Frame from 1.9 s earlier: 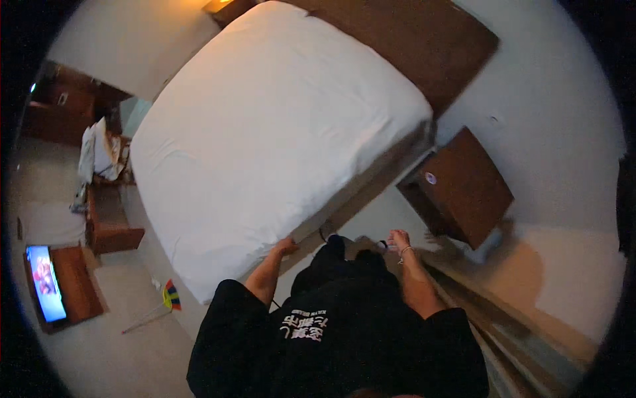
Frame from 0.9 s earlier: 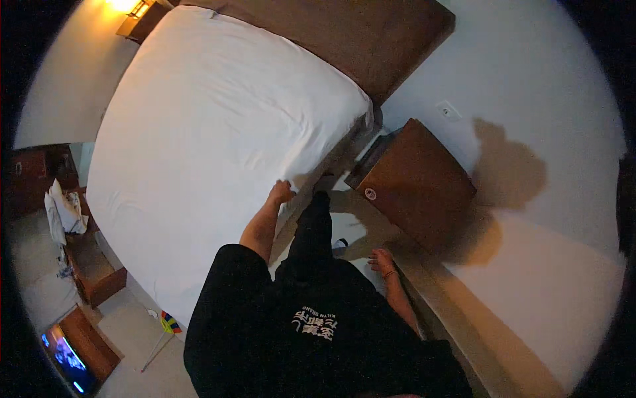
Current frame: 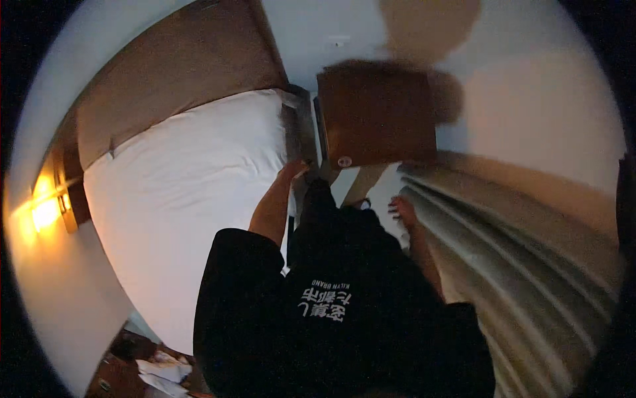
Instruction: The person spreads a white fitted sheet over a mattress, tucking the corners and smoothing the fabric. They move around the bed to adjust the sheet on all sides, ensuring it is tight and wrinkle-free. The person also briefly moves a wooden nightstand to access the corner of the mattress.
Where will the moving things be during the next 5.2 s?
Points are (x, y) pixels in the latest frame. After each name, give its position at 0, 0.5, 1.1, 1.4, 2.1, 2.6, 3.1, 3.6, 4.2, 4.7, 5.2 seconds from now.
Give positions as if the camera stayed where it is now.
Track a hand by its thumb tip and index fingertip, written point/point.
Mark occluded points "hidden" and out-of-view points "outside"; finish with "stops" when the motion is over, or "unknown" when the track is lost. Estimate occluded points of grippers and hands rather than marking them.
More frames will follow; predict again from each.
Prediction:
wooden nightstand with round sticker: (376, 116) (376, 116) (376, 116) (376, 116) (376, 116) (376, 116) (376, 116) (392, 118) stops
white bed sheet: (184, 204) (184, 204) (184, 204) (184, 204) (184, 204) (184, 204) (184, 204) (184, 204) (184, 204) (210, 209) (223, 211)
left hand: (305, 165)/(302, 164) (290, 208)/(288, 210) (290, 191)/(288, 191) (295, 156)/(295, 151) (304, 125)/(300, 123) (298, 111)/(298, 115) (318, 117)/(314, 120) (347, 109)/(335, 112) (339, 138)/(339, 127) (296, 194)/(291, 197) (295, 193)/(292, 194)
right hand: (391, 196)/(388, 198) (387, 210)/(386, 210) (383, 231)/(380, 231) (390, 199)/(387, 199) (425, 126)/(423, 127) (420, 122)/(422, 121) (427, 122)/(425, 124) (436, 122)/(438, 122) (408, 134)/(411, 128) (305, 113)/(301, 101) (297, 102)/(296, 98)

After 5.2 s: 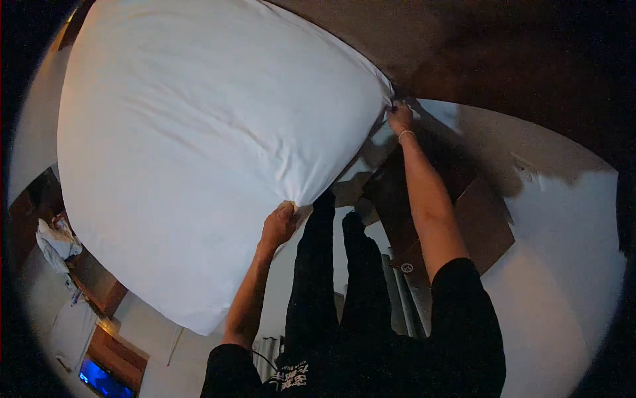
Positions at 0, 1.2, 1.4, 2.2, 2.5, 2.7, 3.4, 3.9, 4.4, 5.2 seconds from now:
white bed sheet: (199, 149) (205, 147) (220, 126) (202, 132) (180, 133) (189, 144) (191, 145) stops
left hand: (299, 212)/(294, 208) (295, 187)/(287, 193) (299, 191)/(290, 196) (306, 195)/(292, 202) (343, 190)/(327, 187) (366, 168)/(352, 162) (363, 167)/(352, 164) stops
right hand: (390, 108)/(392, 103) (371, 144)/(381, 138) (388, 130)/(397, 127) (396, 97)/(398, 97) (394, 100)/(394, 98) (393, 103)/(393, 97) (385, 108)/(384, 107) (385, 113)/(385, 106) (384, 111)/(385, 110) (410, 109)/(409, 107)

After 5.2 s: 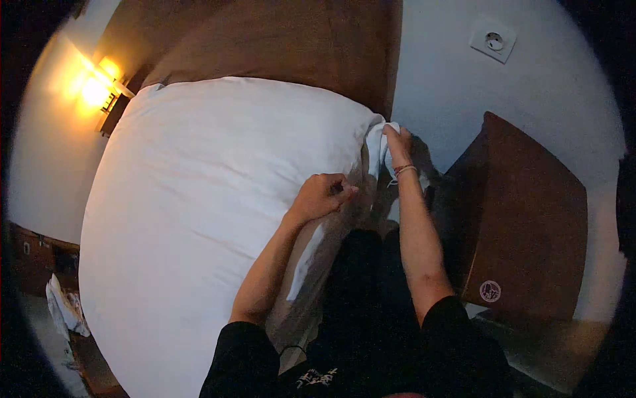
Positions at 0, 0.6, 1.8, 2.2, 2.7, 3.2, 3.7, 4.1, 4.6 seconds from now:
white bed sheet: (191, 217) (197, 209) (197, 215) (196, 204) (204, 195) (209, 193) (207, 195) (206, 193) (213, 187)
left hand: (354, 189)/(345, 193) (355, 189)/(343, 195) (359, 188)/(352, 188) (382, 152)/(378, 132) (372, 148)/(374, 132) (387, 156)/(382, 136) (379, 142)/(373, 126) (376, 144)/(376, 120) (385, 182)/(387, 164)
right hand: (387, 127)/(389, 133) (410, 124)/(405, 127) (413, 131)/(411, 123) (392, 147)/(389, 131) (388, 144)/(383, 141) (407, 140)/(408, 142) (391, 132)/(390, 134) (396, 130)/(389, 130) (410, 147)/(415, 137)

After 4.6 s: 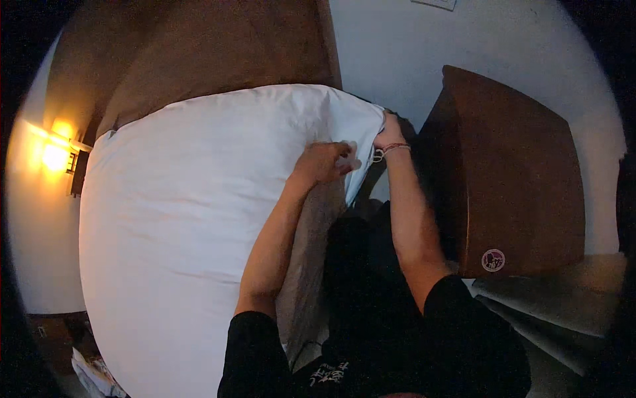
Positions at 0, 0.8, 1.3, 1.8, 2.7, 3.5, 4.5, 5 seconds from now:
white bed sheet: (181, 227) (181, 224) (177, 229) (182, 223) (175, 238) (174, 239) (175, 265) (175, 265)
left hand: (348, 168)/(346, 149) (337, 173)/(334, 159) (336, 177)/(338, 162) (357, 179)/(342, 155) (359, 182)/(342, 151) (347, 162)/(344, 124) unknown
right hand: (366, 123)/(368, 111) (339, 160)/(344, 158) (339, 158)/(349, 146) (345, 156)/(345, 146) (346, 150)/(359, 154) (353, 126)/(350, 135) unknown

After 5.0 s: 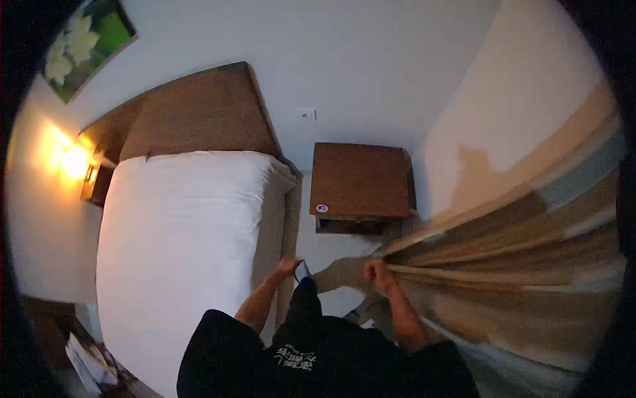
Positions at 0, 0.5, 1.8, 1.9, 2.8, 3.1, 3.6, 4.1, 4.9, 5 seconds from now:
white bed sheet: (177, 249) (177, 249) (198, 231) (199, 233) (191, 273) stops
left hand: (302, 265)/(299, 264) (277, 293)/(277, 288) (271, 242)/(267, 244) (273, 241)/(269, 243) (281, 260)/(284, 267) (229, 265)/(231, 268) (319, 316)/(320, 314) (322, 304)/(327, 304) (333, 351)/(336, 349) (323, 361)/(326, 358)
right hand: (378, 259)/(375, 271) (349, 254)/(356, 259) (289, 165)/(292, 166) (288, 166)/(292, 166) (312, 177)/(315, 181) (293, 184)/(295, 187) (278, 192)/(280, 195) (293, 216)/(298, 218) (277, 322)/(280, 319) (279, 327)/(281, 324)

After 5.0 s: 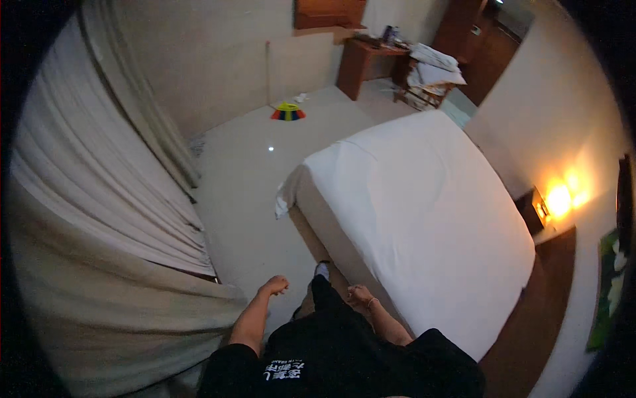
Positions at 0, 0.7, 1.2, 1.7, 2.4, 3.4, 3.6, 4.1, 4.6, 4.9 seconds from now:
left hand: (282, 285)/(281, 289) (235, 273)/(238, 278) (227, 215)/(229, 222) (236, 173)/(236, 178) (245, 121)/(245, 126) (358, 97)/(357, 100) (373, 90)/(371, 94) (334, 91)/(330, 93) (378, 94)/(375, 95) (404, 110)/(401, 110)
right hand: (344, 292)/(343, 294) (326, 208)/(325, 211) (320, 170)/(319, 174) (318, 189)/(314, 194) (323, 127)/(321, 132) (330, 135)/(327, 139) (344, 132)/(343, 136) (398, 125)/(396, 129) (381, 123)/(377, 125) (375, 113)/(371, 117)

